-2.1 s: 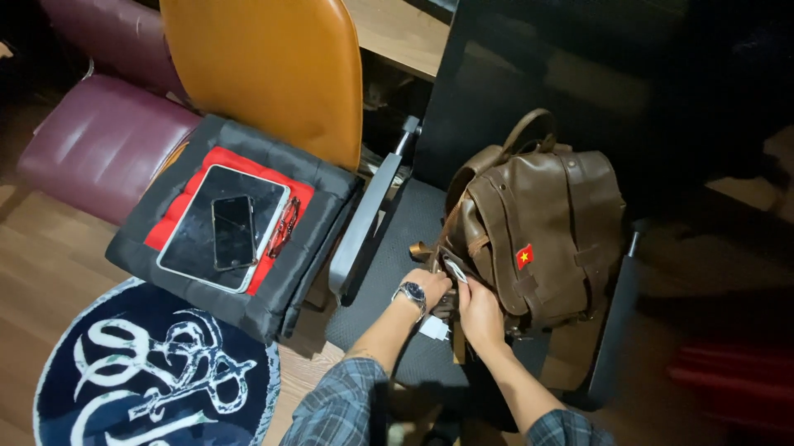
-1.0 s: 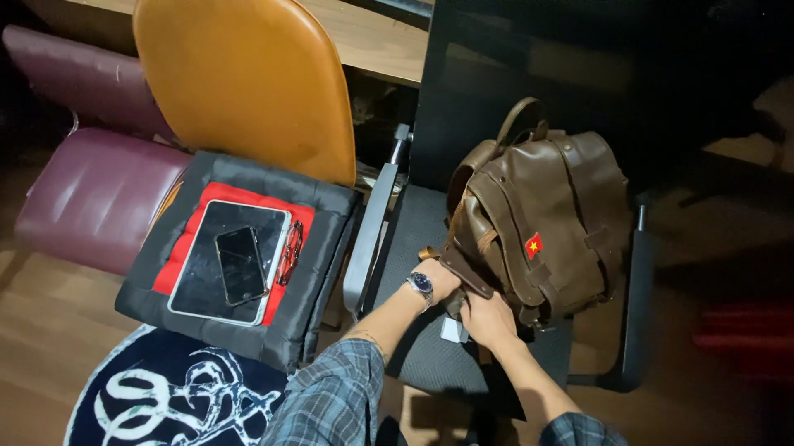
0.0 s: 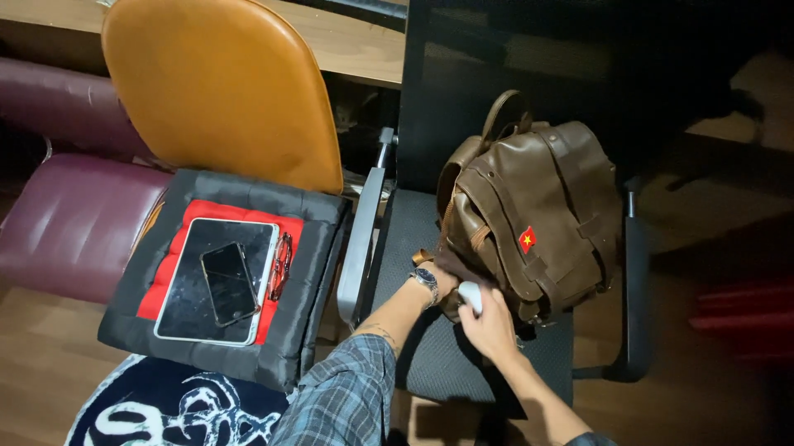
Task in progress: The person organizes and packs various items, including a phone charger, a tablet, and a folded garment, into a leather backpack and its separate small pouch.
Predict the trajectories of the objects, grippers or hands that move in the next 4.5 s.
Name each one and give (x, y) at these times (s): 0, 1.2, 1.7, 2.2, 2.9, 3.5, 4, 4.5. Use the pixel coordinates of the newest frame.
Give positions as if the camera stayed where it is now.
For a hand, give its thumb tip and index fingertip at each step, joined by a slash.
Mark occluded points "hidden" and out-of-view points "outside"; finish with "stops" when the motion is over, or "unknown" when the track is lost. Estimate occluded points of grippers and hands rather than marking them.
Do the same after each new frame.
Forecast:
left hand: (447, 287)/(449, 289) (434, 290)/(450, 277) (441, 283)/(446, 284) (413, 237)/(433, 257) (433, 269)/(429, 260) (434, 268)/(431, 259) (438, 268)/(432, 260) (441, 265)/(433, 257)
right hand: (465, 309)/(471, 297) (458, 283)/(454, 278) (464, 292)/(464, 291) (456, 302)/(464, 297) (459, 295)/(475, 296) (467, 293)/(479, 292) (467, 298)/(477, 296) (468, 301)/(476, 296)

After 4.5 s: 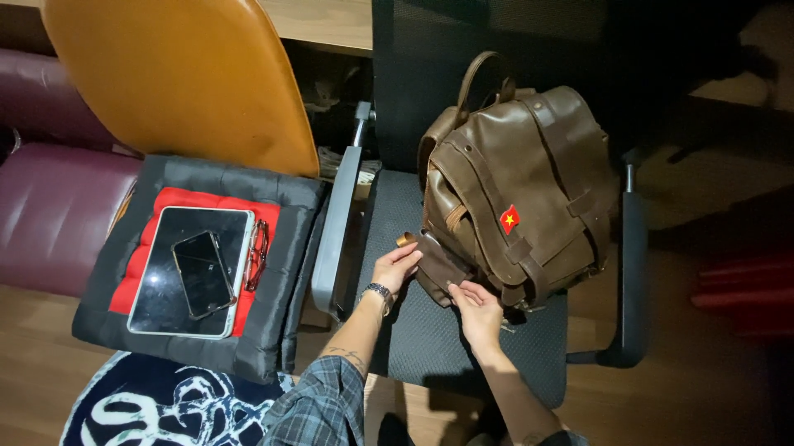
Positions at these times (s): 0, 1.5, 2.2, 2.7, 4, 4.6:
brown leather backpack: (515, 198) (516, 206) (527, 210) (574, 211) (522, 215) (511, 270)
left hand: (424, 252)/(417, 243) (554, 303)/(513, 298) (594, 320)/(587, 353) (504, 263)/(470, 259) (473, 229)/(472, 229) (473, 320)/(483, 314)
right hand: (451, 289)/(460, 283) (586, 273)/(606, 249) (600, 294)/(601, 308) (677, 322)/(709, 301) unknown

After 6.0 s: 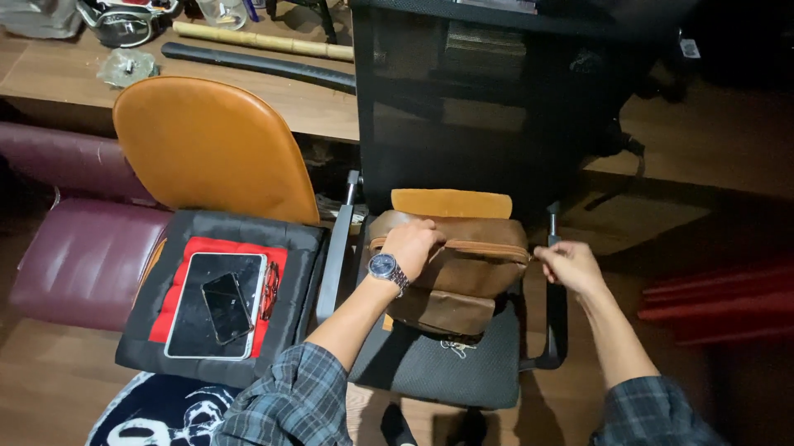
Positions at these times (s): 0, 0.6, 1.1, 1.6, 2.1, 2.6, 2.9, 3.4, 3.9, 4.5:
brown leather backpack: (449, 269) (445, 269) (445, 275) (448, 275) (450, 280) (451, 287) (453, 285) (433, 252) stops
folded olive green garment: hidden hidden (452, 251) (452, 251) (413, 268) (398, 256) (271, 184) (24, 221) (99, 233) (96, 245)
left hand: (435, 245)/(440, 244) (443, 242)/(440, 236) (380, 261)/(371, 260) (392, 265)/(399, 263) (393, 333)/(399, 309) (410, 329)/(411, 317) (409, 333)/(407, 316) (232, 317)/(225, 312) (190, 328)/(181, 326) (204, 303)/(206, 311)
right hand: (539, 251)/(540, 263) (452, 260)/(451, 240) (477, 334)/(472, 334) (449, 276)/(450, 258) (437, 287)/(438, 275) (452, 279)/(467, 253) (416, 174)/(421, 118) (216, 186)/(228, 192) (232, 219)/(265, 219) (221, 311)/(247, 294)

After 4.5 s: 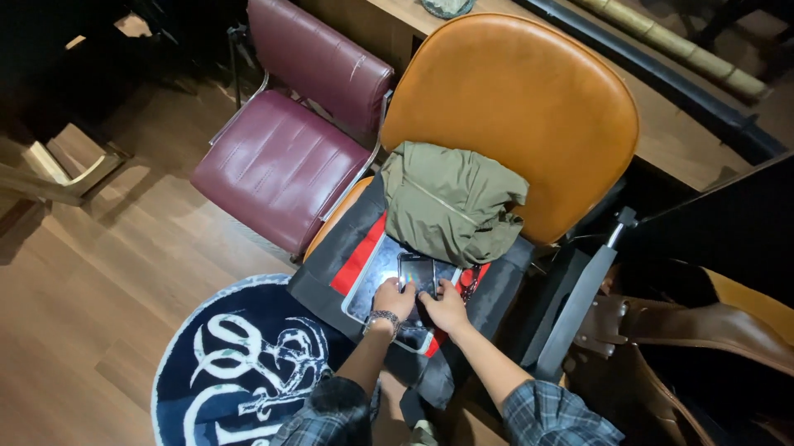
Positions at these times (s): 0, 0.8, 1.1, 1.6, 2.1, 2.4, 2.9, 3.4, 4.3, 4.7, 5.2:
tablet in pale case: (399, 292) (399, 297) (392, 312) (355, 343) (440, 292) (529, 306) (600, 329) (683, 333) (698, 291) (744, 289) (697, 247)
left hand: (414, 282)/(399, 282) (385, 276)/(363, 284) (382, 314)/(371, 327) (320, 370)/(325, 355) (387, 312)/(391, 295) (441, 325)/(472, 317) (509, 322)/(575, 332) (585, 306)/(636, 329) (613, 269)/(664, 292) (667, 257)/(752, 303) (621, 226)/(682, 244)
right hand: (420, 294)/(440, 282) (402, 310)/(441, 286) (404, 308)/(441, 291) (386, 269)/(386, 250) (498, 215)/(487, 197) (634, 197)/(612, 182) (754, 185)/(707, 189) outside outside/(689, 428) outside outside

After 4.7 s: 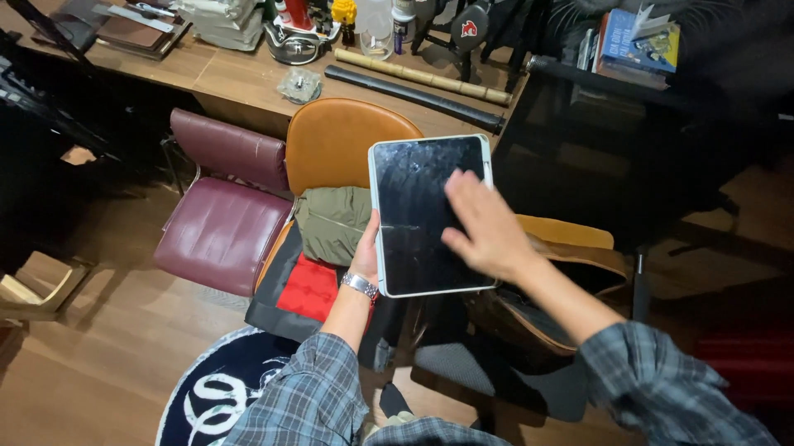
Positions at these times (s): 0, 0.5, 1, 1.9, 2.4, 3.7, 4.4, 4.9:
tablet in pale case: (433, 216) (428, 202) (410, 185) (416, 183) (416, 192) (440, 247) (390, 226) (414, 235)
left hand: (376, 210)/(418, 219) (374, 203)/(407, 203) (359, 192)/(394, 188) (362, 192)/(396, 189) (366, 198)/(401, 193) (380, 239)/(410, 238) (328, 221)/(364, 222) (345, 230)/(382, 232)
right hand: (443, 234)/(445, 186) (399, 385)/(373, 353) (452, 265)/(457, 227) (364, 309)/(365, 260) (398, 290)/(407, 241) (384, 230)/(382, 188) (492, 224)/(494, 208) (478, 188)/(464, 187)

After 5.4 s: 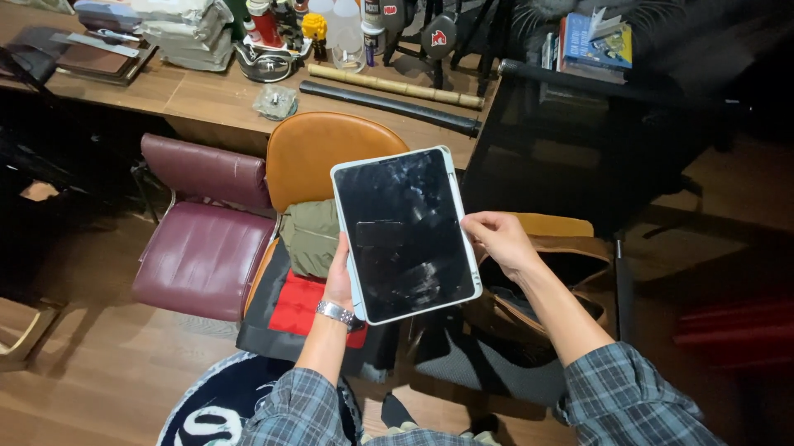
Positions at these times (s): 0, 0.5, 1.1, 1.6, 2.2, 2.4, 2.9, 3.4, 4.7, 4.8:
tablet in pale case: (406, 235) (408, 236) (412, 233) (412, 235) (420, 248) (433, 261) (443, 264) (478, 247) (586, 237) (542, 237)
left hand: (348, 237)/(382, 234) (348, 236)/(384, 232) (353, 238)/(386, 233) (352, 236)/(385, 232) (354, 243)/(391, 243) (362, 250)/(399, 250) (376, 250)/(413, 251) (413, 238)/(446, 239) (510, 334)/(518, 349) (533, 345)/(548, 353)
right hand: (461, 223)/(457, 219) (462, 225)/(458, 222) (468, 222)/(463, 221) (468, 224)/(466, 222) (477, 187)/(476, 172) (474, 173)/(464, 176) (492, 165)/(473, 183) (544, 175)/(505, 185) (654, 231)/(598, 234) (553, 251)/(546, 266)

